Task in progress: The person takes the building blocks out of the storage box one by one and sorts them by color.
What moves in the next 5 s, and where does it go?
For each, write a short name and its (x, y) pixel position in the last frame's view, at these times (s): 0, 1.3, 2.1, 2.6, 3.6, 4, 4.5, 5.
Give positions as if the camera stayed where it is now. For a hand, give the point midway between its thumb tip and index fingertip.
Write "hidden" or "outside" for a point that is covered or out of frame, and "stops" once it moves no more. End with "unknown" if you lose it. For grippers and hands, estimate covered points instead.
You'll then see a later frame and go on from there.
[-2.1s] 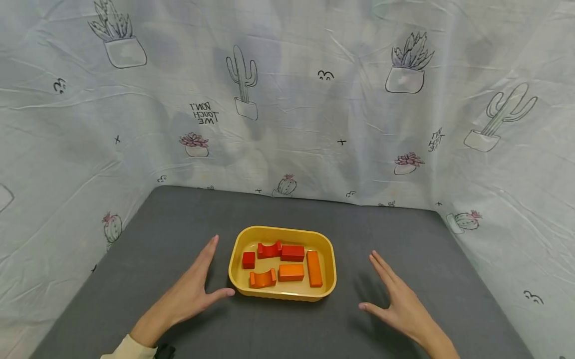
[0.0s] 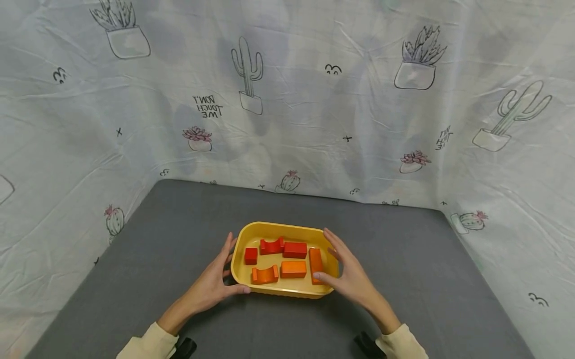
red rectangular block: (295, 249) (295, 249) (294, 249) (296, 248) (329, 231) (352, 227) (361, 239) (358, 253)
right hand: (315, 255) (299, 248) (294, 250) (295, 250) (331, 235) (356, 231) (368, 243) (363, 255)

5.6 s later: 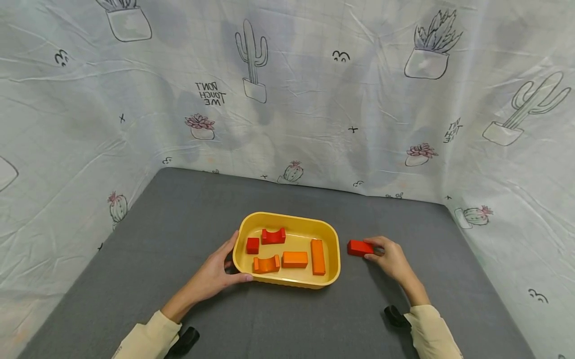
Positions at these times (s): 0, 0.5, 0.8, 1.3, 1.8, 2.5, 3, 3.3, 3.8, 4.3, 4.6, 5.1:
right hand: (364, 250) (365, 247) (366, 241) (351, 232) (341, 230) (318, 231) (295, 230) (284, 231) (276, 229) (275, 236) stops

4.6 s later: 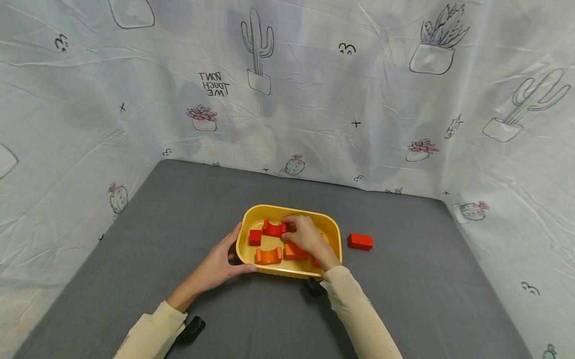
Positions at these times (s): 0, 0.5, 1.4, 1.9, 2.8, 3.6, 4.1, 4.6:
red arch block: (274, 229) (275, 229) (279, 232) (287, 228) (310, 224) (338, 221) (363, 223) (376, 229)
right hand: (277, 229) (278, 228) (283, 229) (290, 227) (315, 224) (343, 222) (370, 226) (383, 231)

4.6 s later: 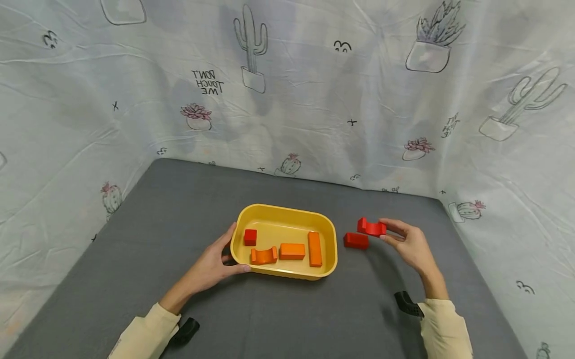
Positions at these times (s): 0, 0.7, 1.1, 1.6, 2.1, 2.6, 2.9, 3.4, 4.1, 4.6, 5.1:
red arch block: (372, 228) (388, 241) (385, 248) stops
right hand: (378, 231) (394, 243) (391, 249) (390, 250) (390, 250) (390, 248) (390, 248) (390, 244) (374, 231) (354, 225) (334, 227)

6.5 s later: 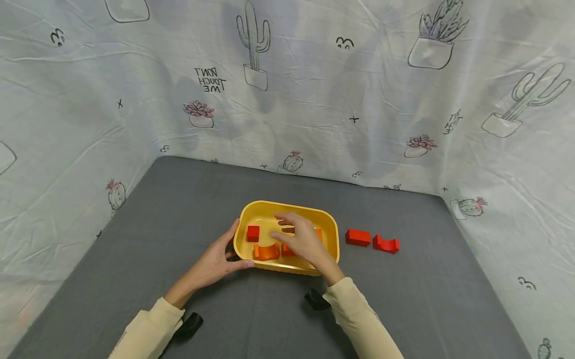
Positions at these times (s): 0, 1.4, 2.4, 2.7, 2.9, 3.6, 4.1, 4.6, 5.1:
small red cube block: (252, 233) (254, 232) (261, 232) (270, 232) (276, 230) (297, 224) (311, 223) (335, 221) (362, 227)
right hand: (270, 226) (246, 233) (254, 234) (263, 234) (269, 232) (291, 226) (307, 224) (332, 223) (360, 228)

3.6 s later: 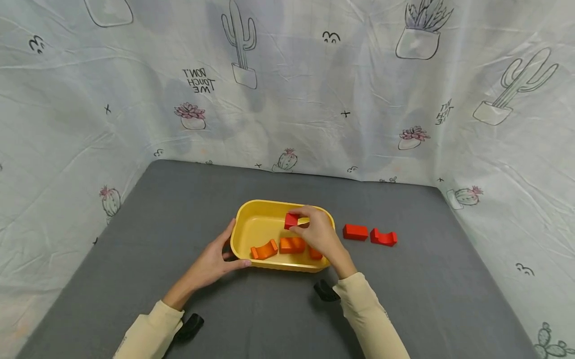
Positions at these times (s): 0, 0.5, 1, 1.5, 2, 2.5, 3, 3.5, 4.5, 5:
small red cube block: (291, 221) (305, 219) (330, 217) (356, 221) (378, 226) (397, 231) (408, 237) (407, 243) stops
right hand: (285, 223) (301, 221) (327, 218) (355, 223) (377, 227) (397, 231) (410, 238) stops

